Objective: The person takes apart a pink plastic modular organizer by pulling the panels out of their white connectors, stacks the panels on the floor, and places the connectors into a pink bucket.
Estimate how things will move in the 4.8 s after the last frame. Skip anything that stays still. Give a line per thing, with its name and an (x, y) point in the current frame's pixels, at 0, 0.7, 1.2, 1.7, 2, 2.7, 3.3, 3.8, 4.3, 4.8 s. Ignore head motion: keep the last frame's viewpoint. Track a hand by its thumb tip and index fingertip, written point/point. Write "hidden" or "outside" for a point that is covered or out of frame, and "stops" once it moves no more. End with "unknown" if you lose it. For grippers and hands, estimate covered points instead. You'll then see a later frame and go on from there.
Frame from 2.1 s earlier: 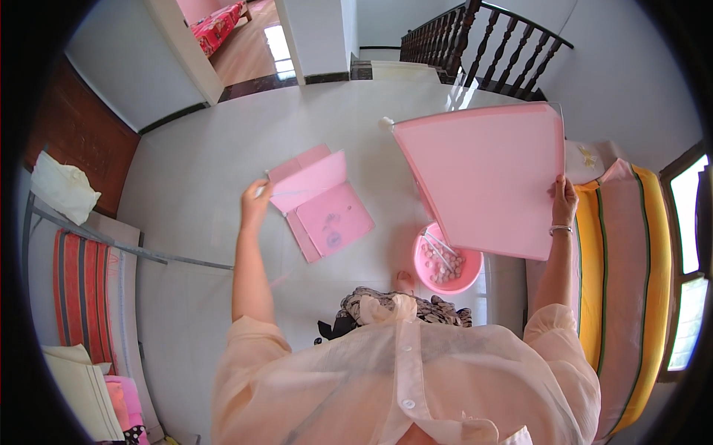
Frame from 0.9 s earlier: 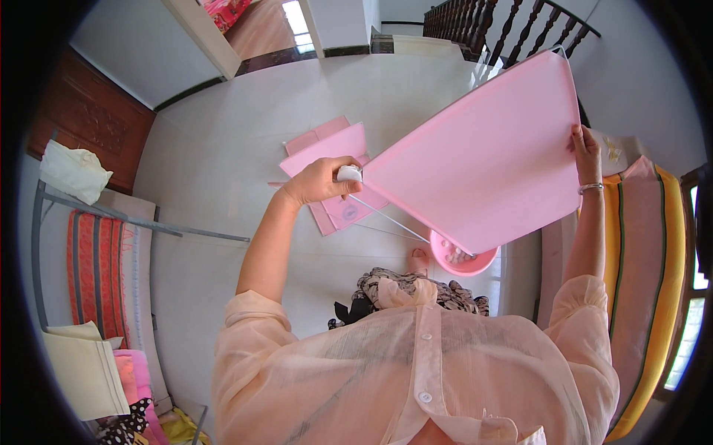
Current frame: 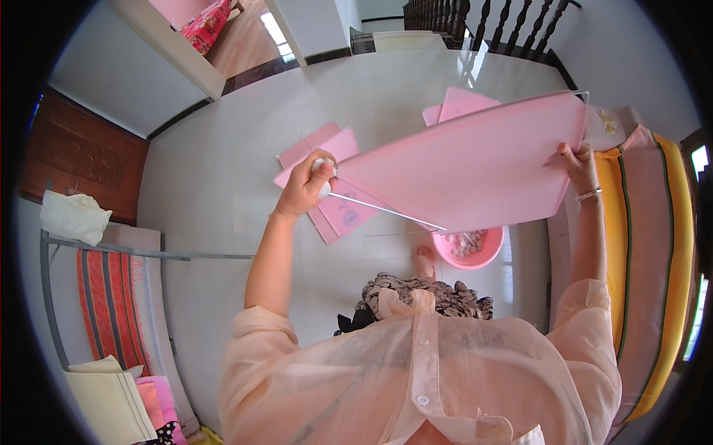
plain pink panel: (479, 165) (510, 179) (486, 139) (470, 129) stops
white round connector: (323, 167) (269, 193) (291, 212) (333, 182) (334, 185) (299, 180) (377, 165) (401, 155) (440, 157) (451, 165)
wire frame with torn pink edging: (368, 214) (327, 198) (348, 223) (398, 182) (381, 199) (377, 206) (437, 216) (470, 207) (485, 226) (495, 235)
left hand: (334, 165)/(338, 172) (257, 175)/(266, 185) (280, 193)/(286, 203) (321, 163)/(329, 173) (323, 165)/(330, 174) (302, 166)/(308, 175) (387, 167)/(371, 165) (399, 136)/(401, 150) (452, 154)/(437, 160) (462, 165)/(449, 168)
right hand: (559, 145)/(555, 155) (537, 166)/(533, 164) (534, 154)/(534, 155) (437, 174)/(435, 176) (396, 202)/(395, 208) (378, 206)/(378, 204) (425, 205)/(424, 200) (462, 205)/(456, 195) (460, 198)/(458, 190) (471, 209)/(464, 195)

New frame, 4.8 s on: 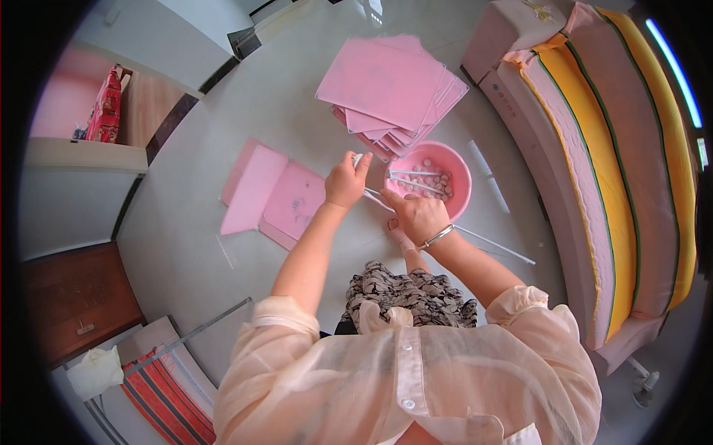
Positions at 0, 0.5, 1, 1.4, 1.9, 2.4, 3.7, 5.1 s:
white round connector: (359, 161) (361, 156) (383, 157) (359, 132) (353, 125) (348, 144) (333, 133) (371, 212)
wire frame with torn pink edging: (446, 225) (456, 216) (453, 225) (470, 196) (463, 178) (443, 187) (433, 203) (492, 211)
left hand: (370, 157)/(360, 163) (372, 149)/(364, 155) (401, 160)/(391, 170) (369, 122)/(359, 133) (362, 113)/(363, 127) (362, 141)/(357, 151) (345, 129)/(332, 138) (377, 205)/(376, 209)
right hand: (401, 209)/(386, 195) (413, 193)/(404, 182) (417, 191)/(405, 177) (417, 175)/(407, 163) (407, 164)/(399, 155) (387, 175)/(381, 167) (380, 174)/(375, 168) (474, 176)/(475, 176)

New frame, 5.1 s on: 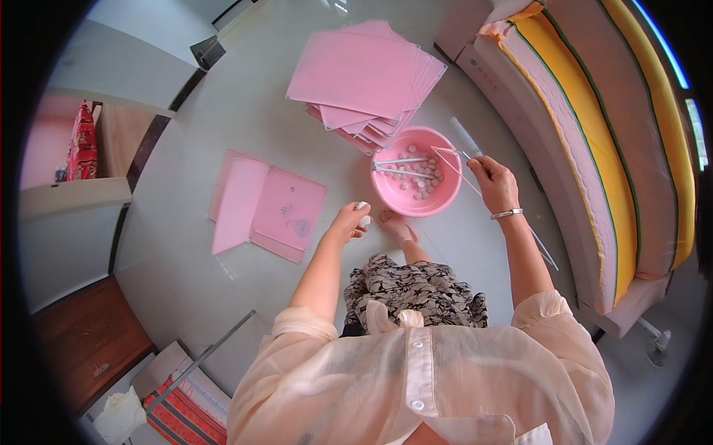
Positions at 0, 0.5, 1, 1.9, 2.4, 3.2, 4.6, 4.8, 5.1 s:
white round connector: (363, 214) (406, 197) hidden hidden hidden hidden hidden hidden hidden
wire frame with torn pink edging: (496, 200) (472, 209) (386, 237) (322, 269) (293, 287) (316, 285) (275, 314) (272, 314) (305, 287)
torn pink plastic strip: hidden hidden hidden (294, 295) (269, 346) (300, 331) (251, 383) (243, 375) (236, 355)
left hand: (369, 205)/(369, 209) (401, 206)/(399, 205) (367, 240)/(379, 253) (347, 294)/(348, 297) (236, 281)/(243, 265) (278, 279)/(282, 281) (224, 315)/(238, 312) (237, 314)/(250, 315) (248, 317)/(255, 319)
right hand: (472, 164)/(473, 163) (488, 190)/(485, 191) (398, 262)/(405, 253) (341, 261)/(342, 260) (343, 292)/(343, 291) (352, 291)/(356, 289) (340, 301)/(340, 296) (337, 303)/(337, 298) (337, 278)/(339, 277)

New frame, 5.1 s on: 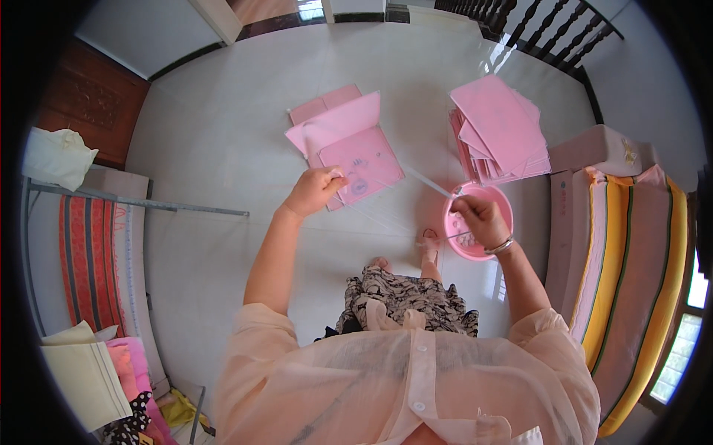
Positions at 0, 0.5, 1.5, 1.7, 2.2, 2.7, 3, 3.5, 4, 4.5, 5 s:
wire frame with torn pink edging: (423, 195) (447, 155) (424, 188) (401, 208) (407, 212) (392, 216) (403, 225) (435, 178) (463, 149) (435, 161) (440, 189)
plain pink panel: (335, 123) (335, 123) (335, 123) (335, 123) (335, 123) (335, 123) (335, 123) (335, 123) (335, 123) (335, 123) (354, 133)
torn pink plastic strip: (336, 178) (350, 193) (361, 187) stops
left hand: (342, 175)/(339, 184) (359, 201)/(354, 192) (393, 150)/(395, 145) (421, 182)/(423, 177) (404, 161)/(403, 172) (396, 159)/(396, 168) (392, 146)/(394, 157) (365, 144)/(367, 138) (349, 181)/(348, 183) (311, 143)/(308, 138) (306, 153)/(306, 154)
right hand: (461, 205)/(456, 208) (497, 196)/(493, 198) (480, 204)/(480, 202) (441, 192)/(440, 194) (416, 174)/(422, 181) (400, 168)/(406, 176) (401, 159)/(407, 171) (455, 156)/(454, 155) (467, 165)/(466, 163) (454, 173)/(454, 174) (464, 197)/(464, 198)

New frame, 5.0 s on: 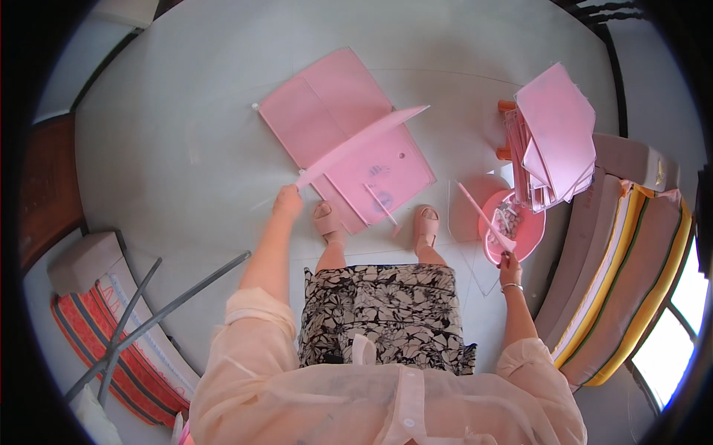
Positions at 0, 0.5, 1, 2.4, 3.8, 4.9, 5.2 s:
wire frame with torn pink edging: (479, 234) (477, 203) (475, 203) (543, 253) (525, 307) (494, 237) (483, 216)
plain pink panel: (359, 142) (339, 152) (354, 157) (552, 57) (557, 103) stops
pink panel with cartoon print: (381, 176) (381, 176) (381, 176) (381, 176) (381, 176) (381, 176) (365, 162)
left hand: (297, 195)/(297, 192) (277, 210)/(276, 205) (289, 217)/(289, 217) outside (338, 178)/(334, 187) (310, 176)/(308, 179) (315, 179)/(313, 184)
right hand: (506, 255)/(505, 252) (501, 239)/(500, 238) (494, 244)/(492, 247) (489, 264)/(485, 268) (532, 361)/(527, 357) (450, 189)/(448, 192) (414, 164)/(413, 167)

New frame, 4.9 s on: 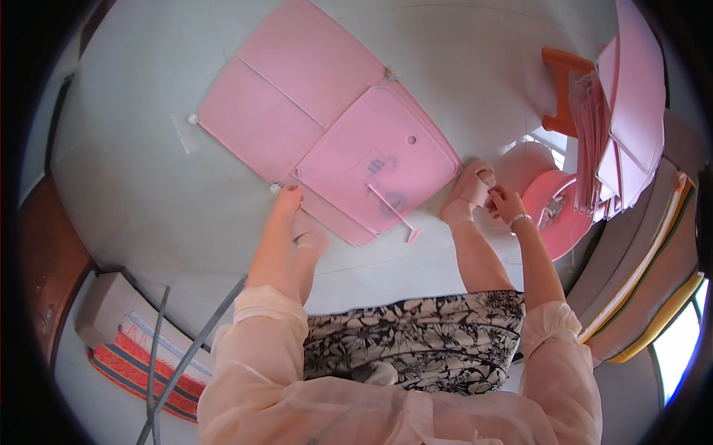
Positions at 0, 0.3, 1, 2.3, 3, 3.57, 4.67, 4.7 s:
wire frame with torn pink edging: (545, 287) (536, 265) (536, 265) (536, 265) (536, 265) hidden hidden hidden
pink panel with cartoon print: (379, 161) (370, 157) (98, 33) (617, 117) (626, 107) stops
pink panel with red ribbon: (336, 222) (336, 222) (336, 222) (336, 222) (336, 222) (295, 191) (399, 154) (396, 156)
pink panel with metal crossbar: (290, 91) (290, 91) (290, 91) (290, 91) (281, 103) (214, 55) (211, 103) (205, 107)
white round connector: (275, 188) (275, 188) (275, 188) (275, 188) (263, 190) (218, 178) (200, 212) (197, 216)
left hand: (301, 187)/(301, 188) (310, 183)/(310, 188) (164, 223)/(165, 207) (311, 189)/(311, 189) (256, 173)/(259, 176) (192, 137)/(206, 148) (174, 199)/(184, 201) (171, 200)/(181, 203)
right hand: (491, 191)/(487, 192) (441, 162)/(438, 164) (441, 198)/(438, 195) (566, 186)/(555, 187) (539, 178)/(534, 177) (274, 246)/(276, 215) (364, 266)/(332, 239) (372, 265)/(339, 238)

